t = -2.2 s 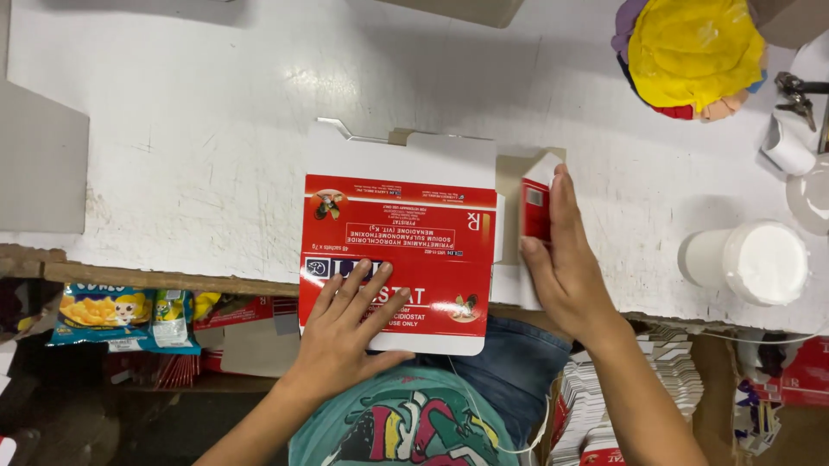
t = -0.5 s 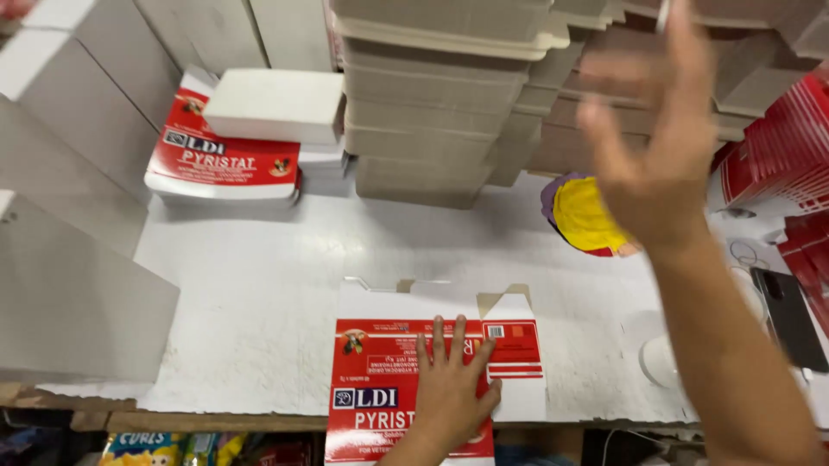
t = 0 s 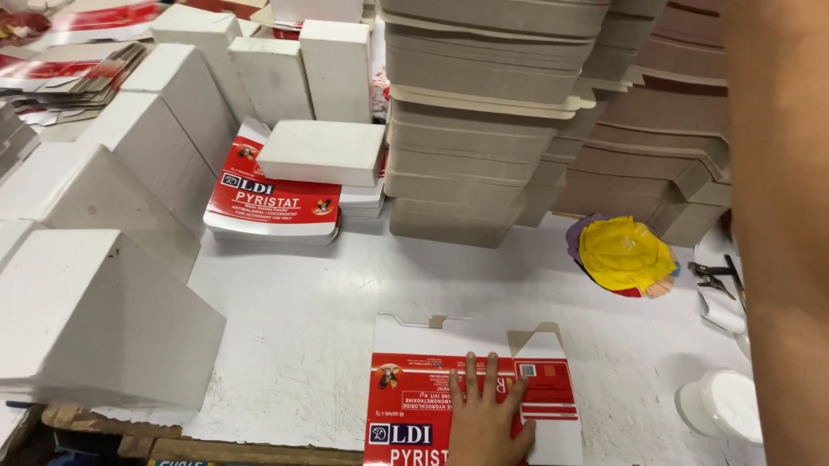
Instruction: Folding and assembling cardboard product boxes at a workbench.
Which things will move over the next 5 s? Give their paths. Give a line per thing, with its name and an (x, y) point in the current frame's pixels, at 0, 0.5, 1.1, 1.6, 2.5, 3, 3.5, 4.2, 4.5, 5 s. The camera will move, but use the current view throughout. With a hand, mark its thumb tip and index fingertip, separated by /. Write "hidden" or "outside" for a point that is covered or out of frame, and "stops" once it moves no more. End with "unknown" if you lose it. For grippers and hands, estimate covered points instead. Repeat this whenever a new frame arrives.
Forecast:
red and white Pyristat carton: (464, 408) (468, 405) (557, 432) outside (374, 415) stops
red and white Pyristat carton: hidden hidden (493, 391) (449, 393) (482, 384) (477, 419) (483, 420) (485, 415) stops
left hand: (530, 424)/(522, 379) (536, 416)/(527, 368) (519, 461)/(533, 424) (534, 440)/(513, 414) (423, 414)/(420, 372) (457, 450)/(448, 397) (470, 447)/(467, 402) (501, 440)/(491, 411) (502, 439)/(492, 408) (511, 432)/(515, 390)

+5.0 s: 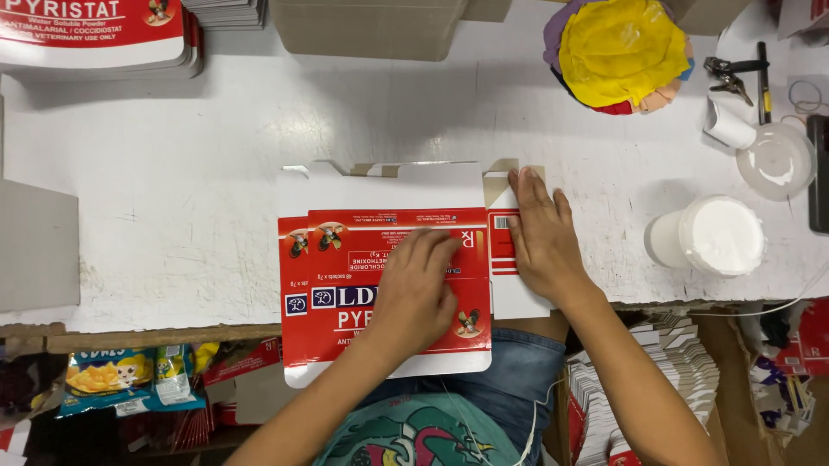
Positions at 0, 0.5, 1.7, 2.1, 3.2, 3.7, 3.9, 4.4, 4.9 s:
red and white Pyristat carton: (414, 269) (414, 271) (414, 276) (406, 275) (391, 280) (383, 277) (378, 272) (375, 262) (375, 252)
black smartphone: (819, 175) (819, 175) (819, 175) hidden hidden hidden hidden outside outside
left hand: (450, 285)/(456, 241) (498, 339)/(498, 278) (453, 333)/(450, 287) (386, 398)/(368, 304) (378, 387)/(347, 298) (367, 384)/(342, 300) (371, 380)/(342, 297) (368, 371)/(340, 287) (364, 366)/(339, 282)
right hand: (512, 219)/(527, 169) (511, 222)/(524, 173) (487, 255)/(517, 205) (465, 272)/(521, 200) unknown

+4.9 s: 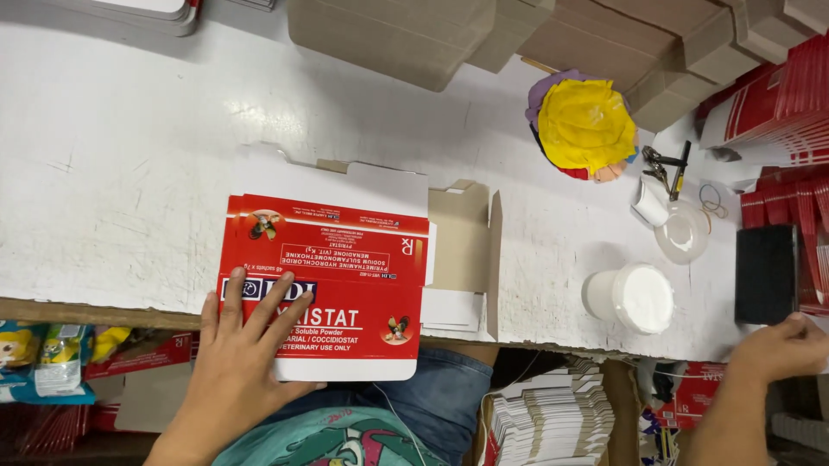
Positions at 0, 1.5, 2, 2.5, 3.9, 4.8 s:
red and white Pyristat carton: (350, 269) (344, 274) (347, 270) (343, 270) (346, 278) (349, 289)
black smartphone: (765, 274) hidden hidden (763, 275) (727, 280) (727, 280)
left hand: (318, 387)/(309, 295) (318, 397)/(303, 302) (320, 388)/(304, 299) (319, 387)/(300, 301) (318, 402)/(301, 301) (299, 296)/(262, 237)

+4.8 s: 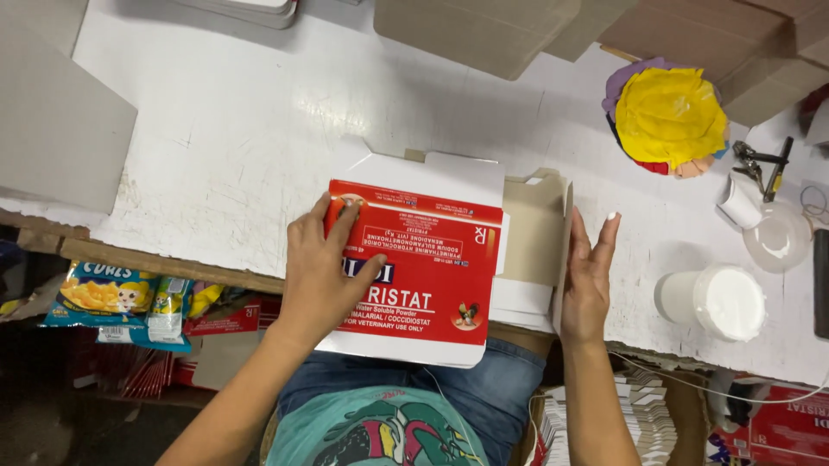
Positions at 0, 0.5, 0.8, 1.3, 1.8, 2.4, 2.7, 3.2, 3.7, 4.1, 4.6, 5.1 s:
left hand: (379, 261)/(352, 202) (380, 263)/(357, 202) (408, 333)/(407, 241) (414, 381)/(415, 284) (412, 377)/(413, 286) (415, 376)/(412, 283) (414, 382)/(412, 284) (414, 383)/(411, 284) (417, 379)/(413, 284) (411, 377)/(413, 286) stops
right hand: (584, 248)/(616, 214) (532, 278)/(594, 222) (532, 271)/(579, 227) (699, 330)/(746, 310) (696, 338)/(732, 321) (649, 315)/(637, 294) (518, 254)/(512, 235) (525, 251)/(513, 238) (524, 301)/(508, 281) (611, 284)/(639, 253) (518, 277)/(547, 235) (519, 273)/(545, 231)

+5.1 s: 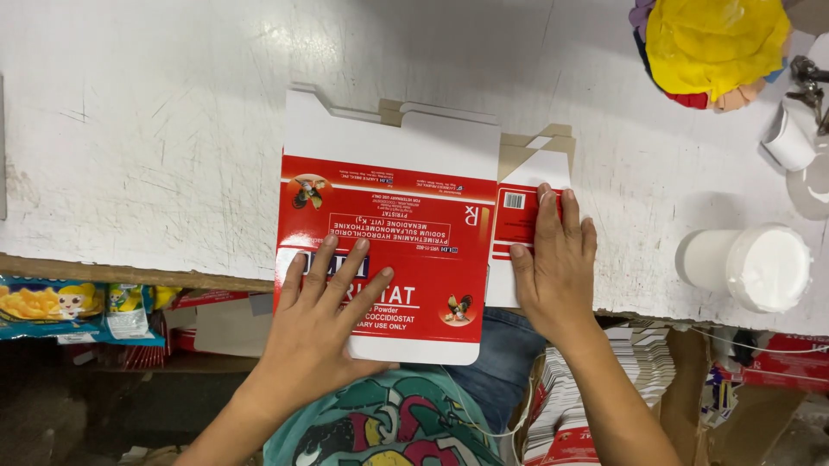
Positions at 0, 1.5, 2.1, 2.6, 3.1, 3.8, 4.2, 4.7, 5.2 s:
red and white Pyristat carton: (407, 233) (412, 242) (415, 236) (414, 236) (522, 242) (433, 320) (279, 224) stops
red and white Pyristat carton: hidden hidden hidden hidden (372, 218) (365, 210) (355, 207) (419, 233) (421, 230)
left hand: (389, 370)/(387, 272) (500, 255)/(515, 203) (499, 253)/(514, 200) (504, 246)/(513, 196) (504, 251)/(509, 203) (494, 253)/(492, 231) (378, 248)/(383, 205) (373, 252)/(345, 179) (372, 255)/(342, 178)

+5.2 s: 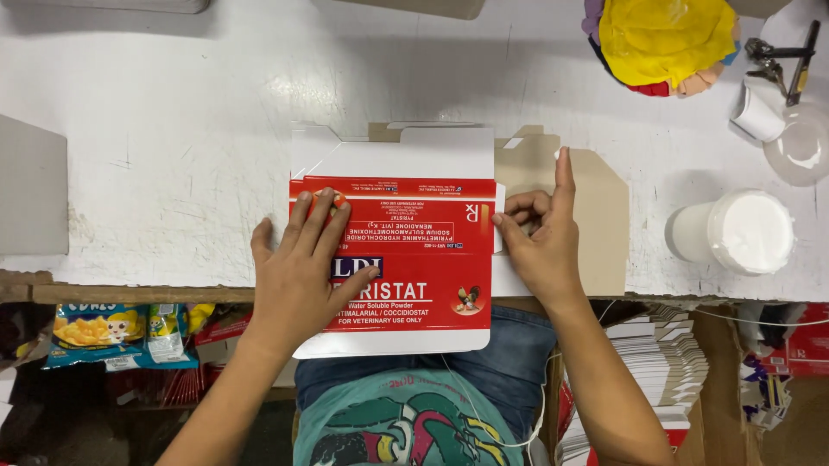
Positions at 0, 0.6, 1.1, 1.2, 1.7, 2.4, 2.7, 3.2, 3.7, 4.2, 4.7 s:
left hand: (373, 270)/(341, 205) (330, 224)/(331, 189) (430, 363)/(423, 279) (432, 364)/(423, 281) (434, 365)/(422, 283) (435, 364)/(424, 282) (434, 365)/(424, 282) (429, 358)/(424, 285) (430, 359)/(425, 282) (381, 276)/(346, 211) (368, 279)/(327, 211)
right hand: (495, 217)/(567, 151) (493, 218)/(549, 157) (501, 220)/(553, 150) (513, 216)/(533, 160) (518, 214)/(494, 196) (522, 269)/(493, 242) (566, 245)/(561, 214) (595, 190)/(622, 154) (608, 218)/(679, 138) (505, 234)/(535, 177) (498, 232)/(523, 176)

